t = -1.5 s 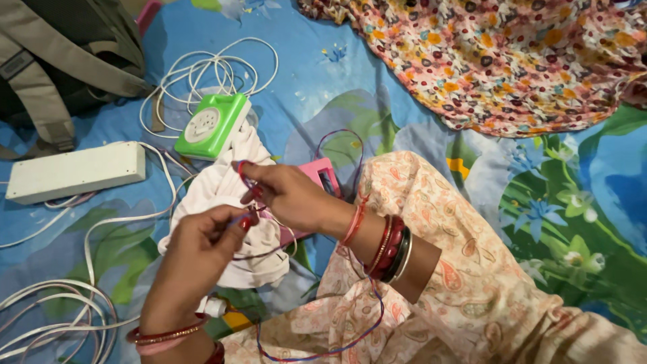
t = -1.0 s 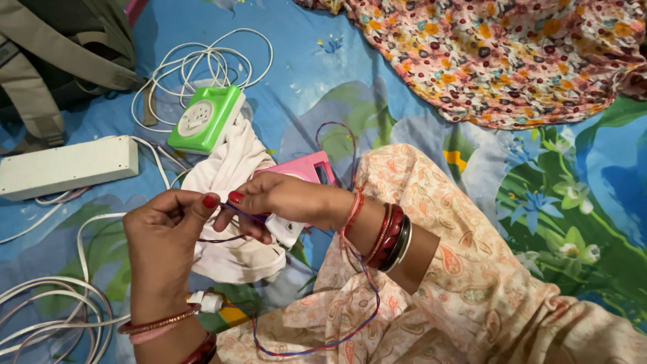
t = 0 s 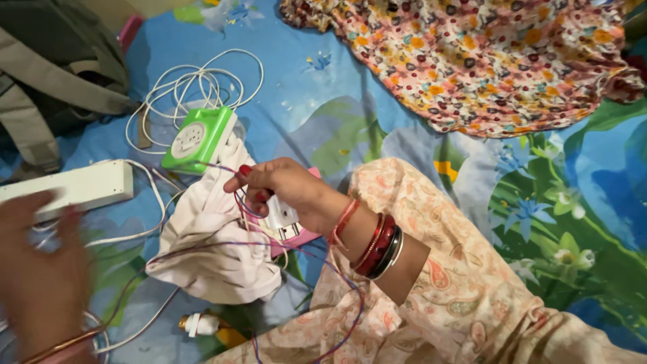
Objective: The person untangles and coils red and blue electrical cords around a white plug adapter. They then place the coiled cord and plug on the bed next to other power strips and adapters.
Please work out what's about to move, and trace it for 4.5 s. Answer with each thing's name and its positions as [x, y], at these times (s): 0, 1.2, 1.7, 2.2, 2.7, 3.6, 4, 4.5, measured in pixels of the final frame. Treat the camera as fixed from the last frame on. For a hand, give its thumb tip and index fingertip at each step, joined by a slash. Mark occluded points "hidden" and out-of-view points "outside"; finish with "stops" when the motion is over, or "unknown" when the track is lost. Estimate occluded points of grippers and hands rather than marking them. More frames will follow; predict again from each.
red and blue cord with white plugs: [253, 207] [246, 207] [242, 204] [246, 229] [247, 223] [244, 206] [241, 207] [228, 214]
left hand: [47, 228]/[36, 221] [233, 216]/[237, 219] [245, 237]/[249, 233] [209, 219]/[208, 216] [195, 214]/[198, 216] [248, 242]/[253, 239] [251, 251]/[253, 243] [227, 225]/[221, 221]
right hand: [245, 179]/[232, 194] [236, 194]/[205, 191] [243, 202]/[218, 176] [239, 225]/[224, 241] [229, 200]/[212, 235] [262, 204]/[213, 196] [243, 201]/[221, 194] [222, 217]/[218, 227]

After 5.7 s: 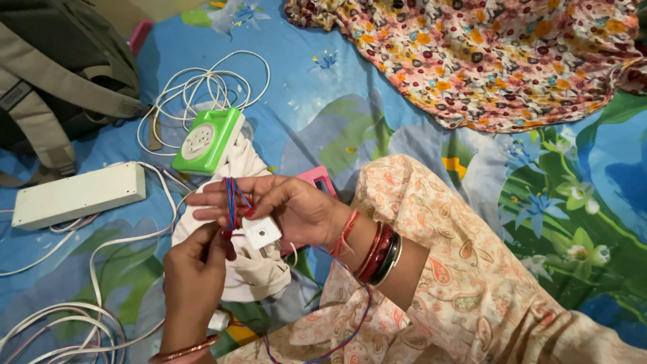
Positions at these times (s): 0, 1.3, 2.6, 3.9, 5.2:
red and blue cord with white plugs: [237, 210] [247, 234] [252, 251] [257, 245] [245, 222]
left hand: [223, 234]/[231, 233] [199, 222]/[208, 225] [162, 225]/[165, 219] [225, 238]/[226, 226] [237, 240]/[244, 251]
right hand: [258, 218]/[206, 194] [233, 206]/[210, 242] [229, 222]/[225, 271] [238, 229]/[243, 263] [241, 188]/[212, 208]

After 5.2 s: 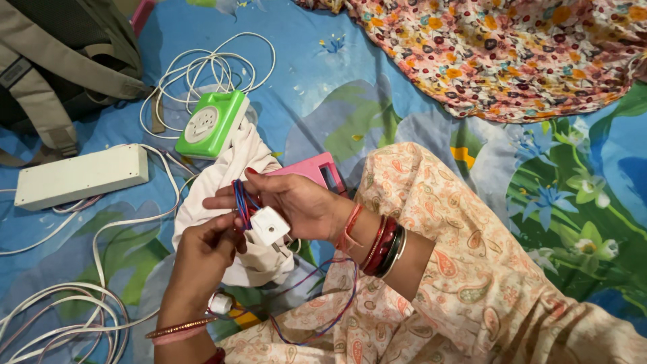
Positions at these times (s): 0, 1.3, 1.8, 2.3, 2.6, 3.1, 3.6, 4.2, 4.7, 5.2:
red and blue cord with white plugs: [248, 208] [235, 231] [247, 224] [245, 189] [246, 188] [246, 207] [254, 195] [242, 228] [249, 249] [239, 223]
left hand: [240, 226]/[246, 237] [199, 208]/[207, 217] [207, 211]/[220, 210] [231, 222]/[244, 223] [237, 230]/[245, 227] [238, 230]/[241, 228] [247, 247]/[252, 243] [228, 229]/[226, 225] [210, 215]/[209, 215] [224, 217]/[231, 211]
right hand: [245, 172]/[215, 192] [243, 241]/[227, 257] [238, 204]/[208, 220] [262, 208]/[223, 172] [265, 214]/[226, 176] [258, 235]/[230, 203] [272, 201]/[228, 189] [259, 243]/[229, 243] [237, 242]/[211, 256] [233, 214]/[207, 215]

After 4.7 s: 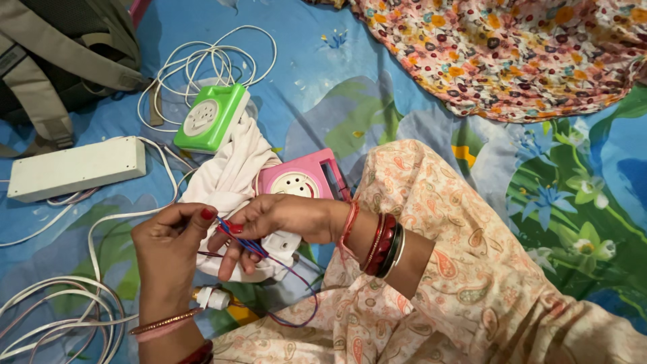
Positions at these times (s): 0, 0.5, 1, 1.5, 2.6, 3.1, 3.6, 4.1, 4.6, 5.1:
red and blue cord with white plugs: [251, 244] [241, 218] [237, 185] [237, 197] [248, 220] [254, 213] [250, 201] [248, 181] [248, 175] [236, 185]
left hand: [212, 210]/[211, 209] [226, 212]/[232, 206] [239, 227]/[247, 228] [227, 229]/[231, 227] [215, 213]/[213, 212] [210, 207]/[218, 213] [225, 207]/[236, 197] [244, 220]/[255, 224] [250, 226]/[260, 217] [238, 223]/[243, 219]
right hand: [239, 236]/[213, 250] [235, 208]/[209, 209] [240, 211]/[218, 170] [262, 222]/[247, 206] [250, 225]/[253, 235] [239, 188]/[242, 230] [245, 178]/[217, 192] [257, 212]/[226, 163] [251, 213]/[229, 161] [252, 225]/[242, 196]

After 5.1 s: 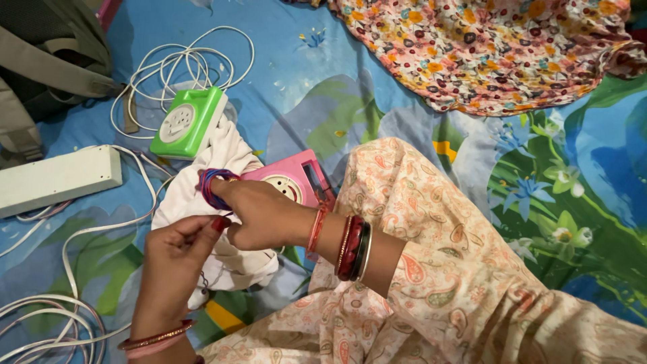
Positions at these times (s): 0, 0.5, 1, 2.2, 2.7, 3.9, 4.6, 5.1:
red and blue cord with white plugs: [214, 189] [221, 215] [230, 242] [241, 168] [235, 192] [239, 206] [235, 199] [225, 198]
left hand: [218, 227]/[225, 223] [207, 221]/[206, 220] [191, 216]/[189, 217] [243, 213]/[251, 213] [235, 222]/[239, 222] [190, 217]/[178, 192] [195, 210]/[184, 198] [221, 202]/[215, 194]
right hand: [232, 228]/[221, 200] [224, 239]/[222, 229] [210, 238]/[217, 254] [244, 193]/[218, 147] [255, 221]/[241, 201] [232, 192]/[214, 200] [232, 193]/[213, 188] [236, 174]/[211, 190]

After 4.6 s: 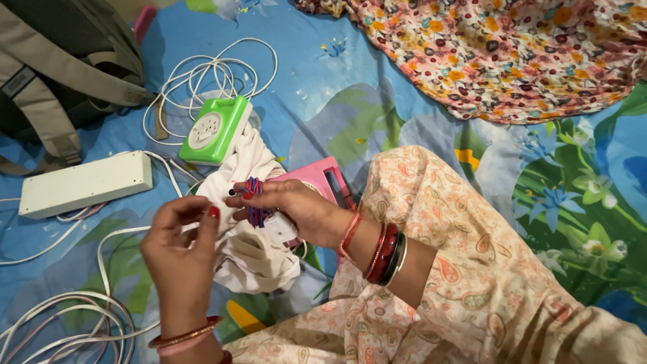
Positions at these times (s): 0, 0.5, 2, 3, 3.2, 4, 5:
red and blue cord with white plugs: [255, 203] [245, 203] [235, 229] [236, 210] [235, 224] [231, 226] [231, 213]
left hand: [217, 213]/[206, 201] [242, 207]/[235, 198] [220, 232]/[224, 214] [225, 233]/[213, 216] [198, 224]/[191, 213] [194, 216]/[221, 223] [228, 217]/[218, 202]
right hand: [252, 198]/[234, 192] [256, 179]/[232, 194] [232, 238]/[208, 168] [244, 201]/[237, 194] [246, 216]/[235, 207] [240, 214]/[222, 204] [248, 219]/[238, 207]

